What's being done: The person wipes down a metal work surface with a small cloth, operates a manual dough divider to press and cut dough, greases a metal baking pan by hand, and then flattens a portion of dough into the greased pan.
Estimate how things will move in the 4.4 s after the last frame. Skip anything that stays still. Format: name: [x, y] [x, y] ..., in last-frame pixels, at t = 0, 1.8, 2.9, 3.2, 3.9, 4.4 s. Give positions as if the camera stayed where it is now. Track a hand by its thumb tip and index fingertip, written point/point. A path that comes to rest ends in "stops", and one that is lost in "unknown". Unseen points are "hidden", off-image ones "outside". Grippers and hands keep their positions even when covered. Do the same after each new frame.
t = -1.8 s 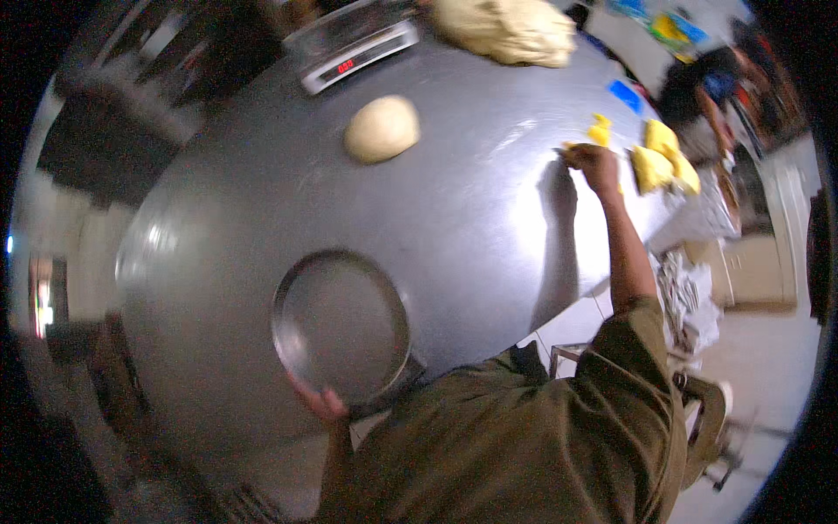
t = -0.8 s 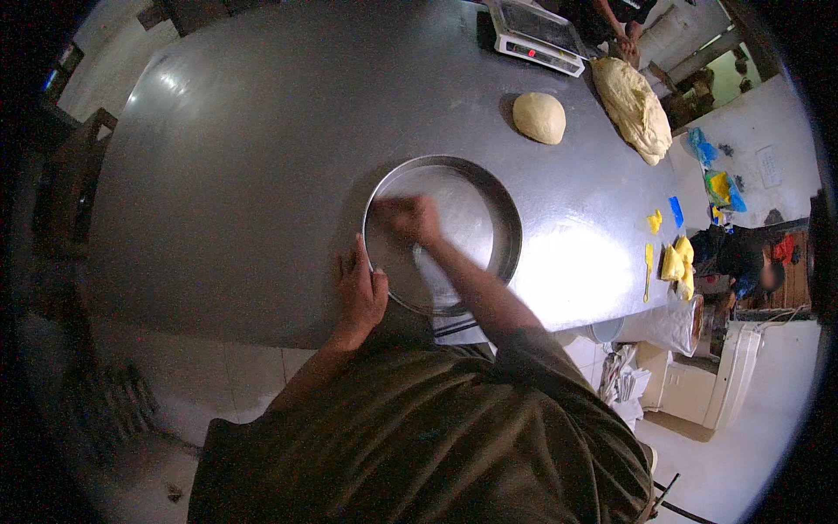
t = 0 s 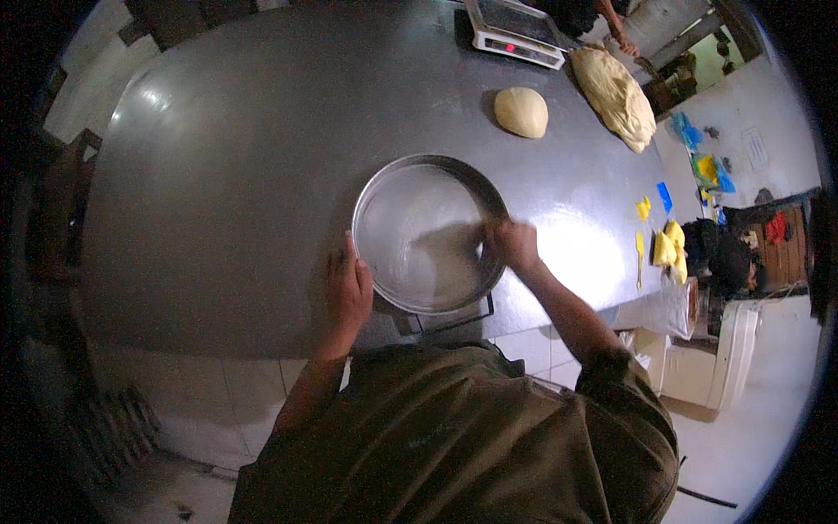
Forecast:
round metal pan with handle: [431, 234] [383, 223] stops
round portion of dough: [521, 113] [521, 113] [521, 113] [527, 115] [543, 115] [543, 115]
greasing brush with orange-yellow bristles: [490, 240] [632, 222] [633, 240] stops
left hand: [364, 262]/[350, 233] [269, 258]/[260, 249] [340, 332]/[281, 325] [336, 337]/[280, 326] [338, 340]/[283, 327] [346, 337]/[304, 320]
right hand: [475, 243]/[477, 239] [625, 219]/[616, 222] [609, 171]/[604, 183] [481, 123]/[507, 104] [597, 166]/[621, 177] [555, 87]/[544, 105]

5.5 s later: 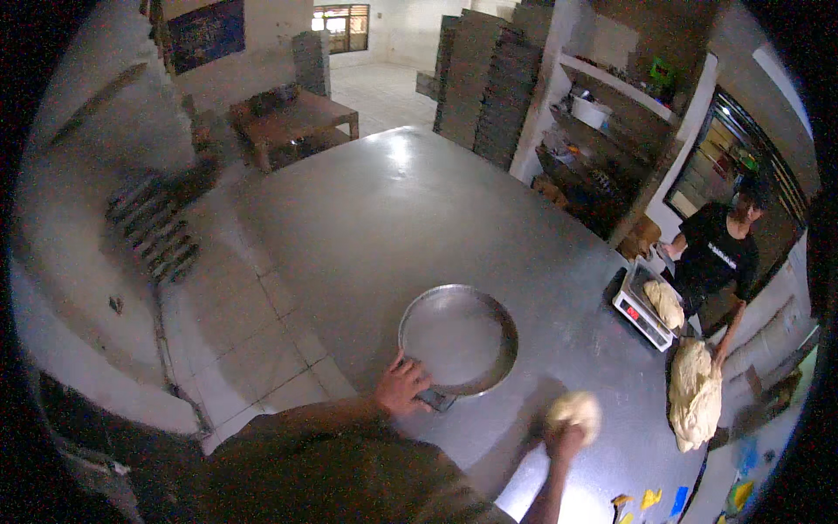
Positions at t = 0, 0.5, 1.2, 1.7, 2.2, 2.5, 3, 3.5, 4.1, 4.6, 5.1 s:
round portion of dough: [574, 418] [519, 409] [495, 430] [481, 428] [474, 433] [468, 438] [474, 439] [475, 437] [483, 434] stops
left hand: [424, 407]/[427, 376] [504, 403]/[503, 387] [506, 429]/[513, 408] [501, 415]/[491, 415] [522, 454]/[564, 413] [463, 472]/[498, 462] [474, 485]/[517, 478] [448, 445]/[495, 417] [517, 441]/[552, 411] [475, 430]/[501, 401] [406, 418]/[421, 403]
right hand: [559, 427]/[574, 415] [565, 423]/[554, 408] [522, 439]/[504, 443] [518, 423]/[494, 427] [477, 403]/[510, 401] [439, 414]/[469, 406] [459, 437]/[490, 422] [439, 412]/[469, 401] [487, 422]/[521, 402] [482, 446]/[519, 451] [442, 379]/[485, 370]

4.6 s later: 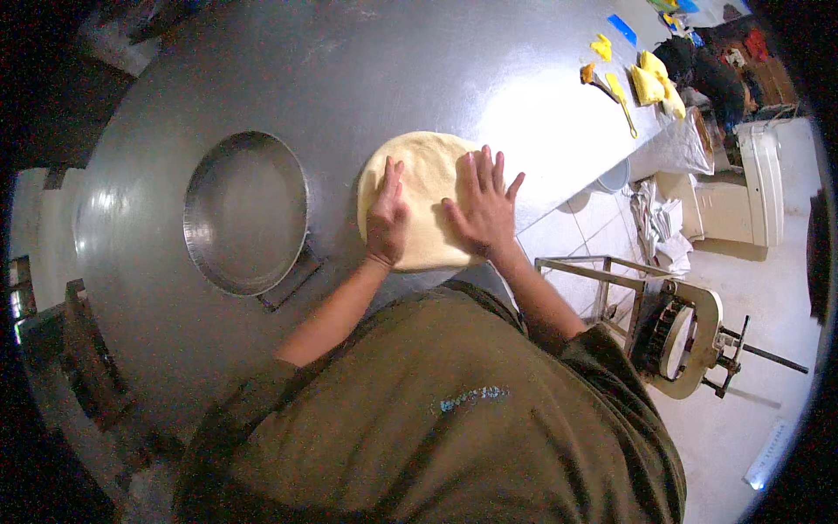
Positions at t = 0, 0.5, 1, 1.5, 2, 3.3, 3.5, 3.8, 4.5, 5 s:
round portion of dough: [427, 202] [423, 198] [430, 199] [432, 194] [436, 188] [429, 190] [430, 188] [432, 189] [428, 180] [431, 186]
left hand: [424, 216]/[394, 161] [381, 277]/[365, 252] [375, 277]/[355, 242] [473, 180]/[425, 122] [429, 172]/[386, 124] [380, 264]/[361, 241] [388, 243]/[357, 204] [457, 178]/[421, 129] [417, 140]/[374, 106] [453, 294]/[446, 224]
right hand: [447, 200]/[473, 157] [337, 234]/[342, 170] [405, 175]/[422, 120] [433, 184]/[423, 122] [441, 166]/[469, 126] [332, 207]/[334, 149] [386, 191]/[396, 131] [443, 198]/[434, 138] [453, 136]/[476, 100] [412, 197]/[430, 147]

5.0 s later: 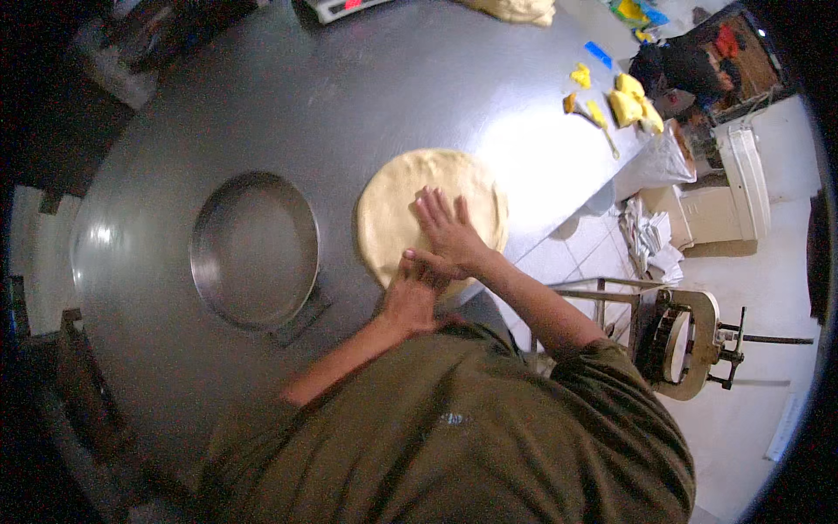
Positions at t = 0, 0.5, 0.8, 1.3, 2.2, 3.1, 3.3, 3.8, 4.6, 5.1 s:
round metal pan with handle: [255, 250] [255, 250] [255, 250] [255, 250] [255, 250] [269, 255] [286, 254] [296, 246] [280, 280] [280, 280]
round portion of dough: [431, 223] [436, 225] [433, 223] [433, 221] [447, 219] [426, 220] [426, 220] [426, 220] [429, 247] [261, 228]
left hand: [457, 324]/[446, 258] [462, 321]/[462, 258] [454, 302]/[453, 254] [444, 215]/[431, 173] [482, 221]/[482, 178] [267, 311]/[226, 293] [270, 304]/[233, 278] [260, 295]/[238, 274] [393, 245]/[369, 225] [186, 243]/[170, 233]
right hand: [413, 234]/[427, 186] [377, 261]/[373, 202] [408, 203]/[408, 167] [439, 183]/[438, 159] [505, 102]/[512, 88] [303, 291]/[283, 256] [268, 248]/[271, 202] [355, 237]/[354, 222] [452, 233]/[452, 229] [324, 168]/[326, 151]

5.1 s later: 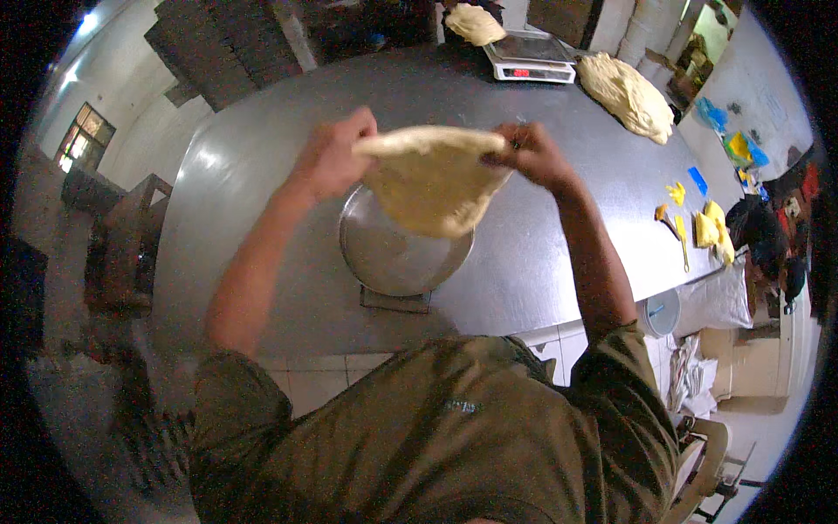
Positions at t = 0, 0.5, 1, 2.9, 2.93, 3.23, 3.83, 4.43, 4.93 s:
round portion of dough: [432, 178] [404, 230] [408, 230] [417, 244] [411, 241] [409, 239] [420, 246] [409, 244] [413, 243]
left hand: [371, 158]/[368, 142] [395, 224]/[376, 206] [366, 208]/[355, 191] [460, 324]/[467, 265] [458, 325]/[467, 266] [454, 319]/[461, 264] [461, 333]/[472, 278] [464, 339]/[474, 275] [462, 320]/[472, 278]
right hand: [485, 169]/[489, 160] [409, 245]/[426, 218] [412, 263]/[423, 230] [429, 211]/[452, 197] [422, 224]/[452, 198] [416, 235]/[448, 218] [399, 236]/[408, 206] [385, 292]/[376, 275] [367, 253]/[363, 241]

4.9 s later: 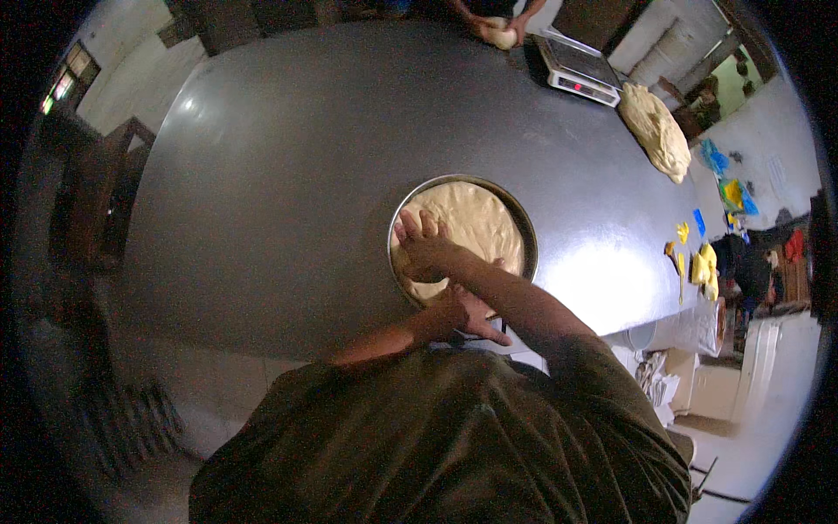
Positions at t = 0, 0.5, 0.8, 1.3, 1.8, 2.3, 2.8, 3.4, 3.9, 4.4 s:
round portion of dough: [458, 245] [467, 253] [460, 251] [465, 252] [458, 259] [466, 260] stops
left hand: [502, 332]/[506, 288] [486, 355]/[494, 296] [502, 348]/[506, 285] [494, 353]/[504, 300] [470, 266]/[473, 209] [445, 275]/[436, 222] [415, 248]/[417, 213] [404, 239]/[418, 215] [401, 235]/[405, 213] [398, 240]/[402, 218]
right hand: [399, 245]/[394, 230] [454, 191]/[448, 182] [491, 193]/[487, 197] [472, 240]/[500, 220] [459, 206]/[461, 205] [488, 246]/[503, 232] [489, 258]/[503, 244] [450, 330]/[433, 312] [428, 311]/[415, 286] [416, 275]/[411, 246]

